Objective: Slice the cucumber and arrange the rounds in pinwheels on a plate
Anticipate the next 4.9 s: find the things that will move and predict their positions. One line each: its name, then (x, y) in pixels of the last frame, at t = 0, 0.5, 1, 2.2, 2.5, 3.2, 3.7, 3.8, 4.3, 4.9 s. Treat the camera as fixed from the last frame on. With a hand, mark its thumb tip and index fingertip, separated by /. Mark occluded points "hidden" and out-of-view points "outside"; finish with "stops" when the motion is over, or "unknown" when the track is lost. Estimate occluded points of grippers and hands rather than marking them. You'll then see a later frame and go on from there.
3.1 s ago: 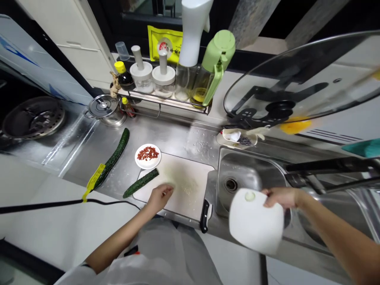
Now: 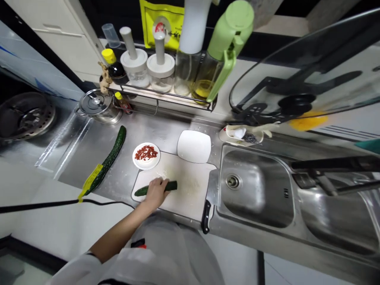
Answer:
cut cucumber half: (156, 188) (170, 188) (167, 189) stops
black-handled cleaver: (210, 199) (210, 199) (210, 199) (193, 191) (191, 198) (191, 202) (191, 203) (192, 203) (191, 202) (190, 198)
left hand: (168, 191)/(169, 180) (183, 191)/(187, 183) (179, 189)/(181, 179) (184, 188)/(188, 183) stops

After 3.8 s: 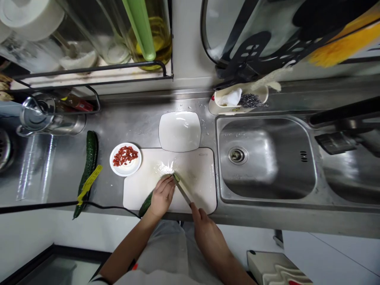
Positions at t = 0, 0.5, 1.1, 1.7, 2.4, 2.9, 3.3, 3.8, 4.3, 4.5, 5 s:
black-handled cleaver: (188, 200) (187, 198) (185, 195) (184, 191) (181, 186) (183, 185) (188, 199) stops
right hand: (203, 222)/(191, 205) (201, 219)/(191, 204) (199, 214)/(189, 202) (195, 208)/(187, 197) (190, 199)/(185, 193) (194, 202)/(187, 192) (202, 220)/(192, 207) stops

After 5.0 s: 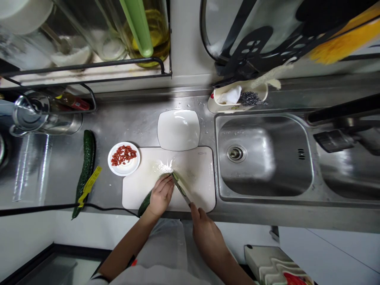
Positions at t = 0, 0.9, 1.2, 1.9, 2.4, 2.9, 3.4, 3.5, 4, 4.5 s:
black-handled cleaver: (188, 199) (186, 196) (185, 194) (182, 189) (184, 185) (187, 199) (188, 201) (188, 201) (187, 200) (186, 196)
right hand: (202, 220)/(191, 206) (199, 214)/(190, 205) (198, 211)/(189, 203) (192, 203)/(185, 196) (194, 202)/(187, 193) (202, 220)/(192, 206) (203, 222)/(192, 208) (204, 222)/(192, 208) (201, 219)/(191, 208) (199, 214)/(189, 207)

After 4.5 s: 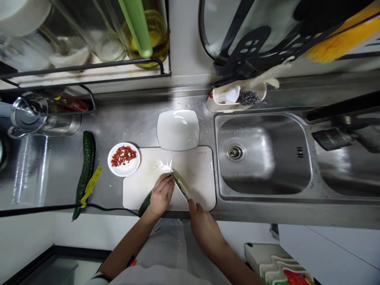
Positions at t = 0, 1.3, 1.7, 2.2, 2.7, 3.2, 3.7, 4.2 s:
black-handled cleaver: (186, 196) (181, 187) (193, 185) (187, 196) (188, 200) (188, 199) (187, 198) (185, 197)
thin cucumber rounds: hidden (180, 178) (189, 175) stops
right hand: (200, 213)/(189, 207) (191, 200)/(184, 192) (203, 204)/(196, 194) (200, 217)/(191, 203) (201, 220)/(192, 206) (201, 220)/(191, 206) (202, 218)/(191, 207) (201, 215)/(190, 207)

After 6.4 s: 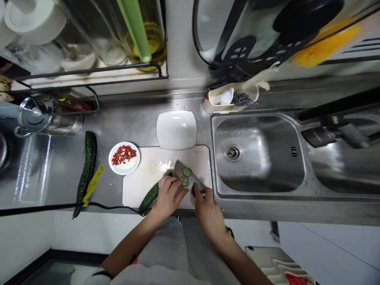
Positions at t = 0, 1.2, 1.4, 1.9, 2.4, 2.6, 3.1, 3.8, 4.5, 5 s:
black-handled cleaver: (193, 180) (190, 190) (185, 190) (184, 194) (184, 195) (184, 194) (184, 194) (182, 191) (179, 185) (179, 182)
left hand: (183, 188)/(183, 183) (170, 184)/(171, 177) (170, 184)/(174, 178) stops
right hand: (203, 200)/(196, 184) (200, 207)/(193, 195) (195, 207)/(188, 194) (197, 215)/(188, 200) (199, 216)/(188, 200) (199, 215)/(188, 200) (197, 212)/(188, 200) (194, 206)/(185, 197) (188, 198)/(182, 191) (187, 196)/(182, 189)

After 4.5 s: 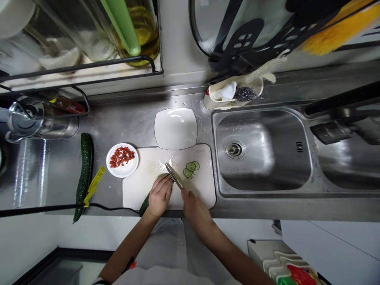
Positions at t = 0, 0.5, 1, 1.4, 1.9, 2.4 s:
black-handled cleaver: (180, 186) (180, 183) (186, 197) (186, 198) (186, 197) (185, 195)
right hand: (189, 199)/(183, 191) (189, 197)/(184, 190) (200, 217)/(191, 204) (200, 218)/(191, 205) (201, 217)/(191, 206) (198, 213)/(190, 206)

